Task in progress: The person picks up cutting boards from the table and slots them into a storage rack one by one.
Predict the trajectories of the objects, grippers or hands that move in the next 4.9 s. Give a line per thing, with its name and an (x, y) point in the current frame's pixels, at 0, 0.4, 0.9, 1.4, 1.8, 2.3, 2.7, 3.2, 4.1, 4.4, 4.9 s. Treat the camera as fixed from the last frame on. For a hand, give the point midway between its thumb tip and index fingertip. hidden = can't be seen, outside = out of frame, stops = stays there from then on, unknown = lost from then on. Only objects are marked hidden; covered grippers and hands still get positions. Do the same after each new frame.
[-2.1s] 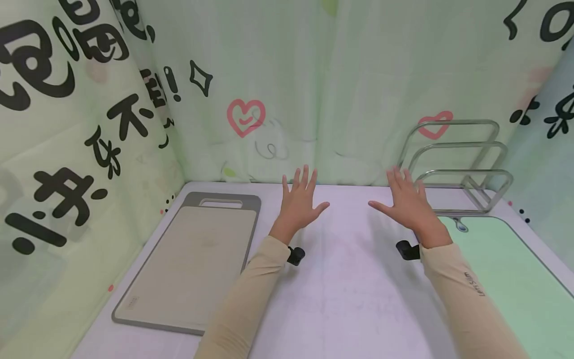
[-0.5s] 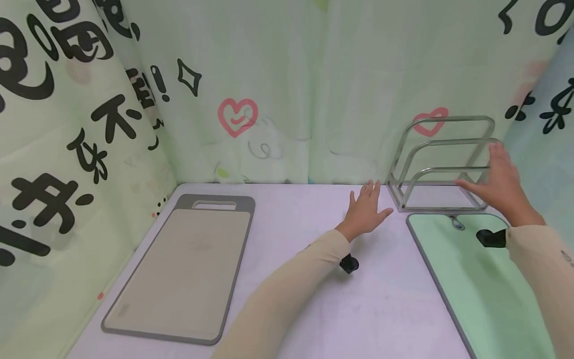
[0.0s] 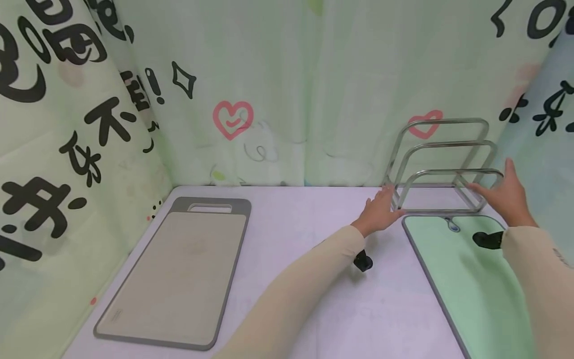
metal wire rack: (441, 167) (441, 167) (442, 167) (435, 166) (424, 168) (417, 168) (412, 168) (402, 168) (399, 167) (395, 168) (384, 168)
left hand: (403, 196) (409, 191) (414, 189) (411, 191) (402, 189) (392, 186) (385, 186) (374, 188) (369, 179) (364, 178) (351, 178)

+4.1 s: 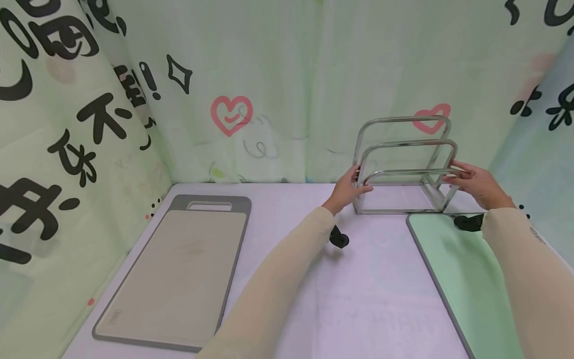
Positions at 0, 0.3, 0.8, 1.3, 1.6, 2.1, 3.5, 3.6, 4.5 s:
metal wire rack: (404, 165) (399, 165) (388, 165) (377, 165) (370, 166) (360, 167) (335, 171) stops
left hand: (373, 176) (367, 176) (354, 175) (343, 176) (336, 176) (325, 178) (301, 183) stops
right hand: (448, 170) (444, 172) (434, 173) (424, 174) (416, 175) (406, 177) (383, 181) stops

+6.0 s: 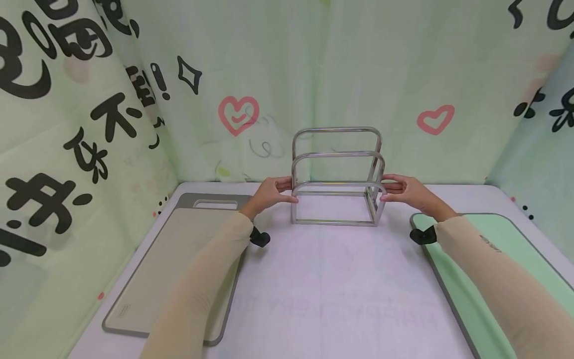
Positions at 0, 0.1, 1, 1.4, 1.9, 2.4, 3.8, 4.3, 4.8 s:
left hand: (304, 189) (304, 189) (299, 181) (293, 174) (283, 181) (259, 192) (188, 212) (182, 214) (181, 223)
right hand: (386, 187) (385, 187) (387, 177) (390, 164) (351, 163) (303, 180) (262, 224) (264, 227) (258, 228)

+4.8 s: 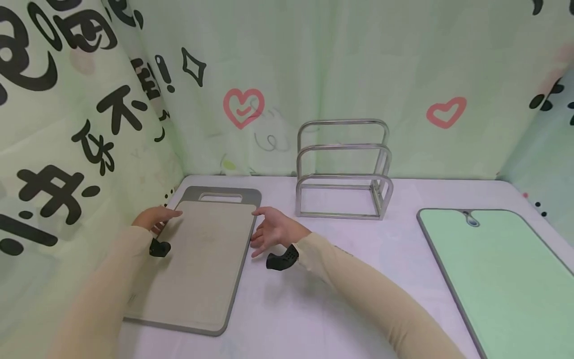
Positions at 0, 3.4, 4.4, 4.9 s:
beige cutting board with gray rim: (195, 256) (198, 253) (211, 221) (217, 196)
right hand: (263, 222) (262, 229) (273, 201) (277, 181)

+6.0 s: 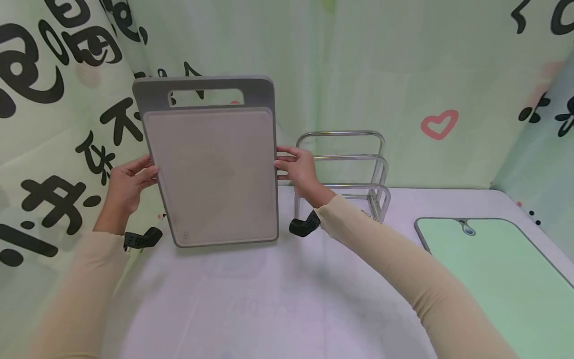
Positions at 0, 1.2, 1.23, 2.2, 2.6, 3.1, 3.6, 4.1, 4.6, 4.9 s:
beige cutting board with gray rim: (213, 168) (221, 135) (222, 135) (243, 132) (250, 129) (263, 127) (280, 126) (299, 124) (315, 123) (324, 123)
left hand: (170, 160) (179, 138) (180, 138) (204, 135) (211, 134) (224, 131) (240, 129) (256, 127) (270, 126) (278, 126)
right hand: (282, 156) (288, 126) (289, 125) (306, 124) (311, 122) (324, 120) (339, 120) (357, 120) (373, 119) (381, 118)

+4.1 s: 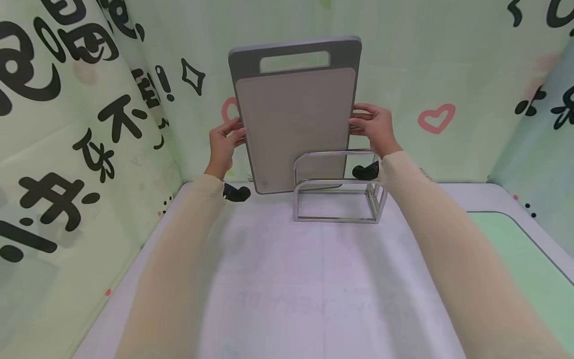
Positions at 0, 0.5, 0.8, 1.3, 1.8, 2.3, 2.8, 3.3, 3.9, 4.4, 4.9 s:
beige cutting board with gray rim: (297, 120) (312, 119) (321, 119) (332, 118) (340, 117) stops
left hand: (254, 124) (268, 122) (275, 122) (285, 122) (292, 121) (296, 120) (296, 120) (297, 119) (297, 119) (298, 118) (298, 123)
right hand: (354, 115) (370, 114) (378, 113) (389, 112) (398, 112) (402, 114) (402, 114) (402, 114) (398, 113) stops

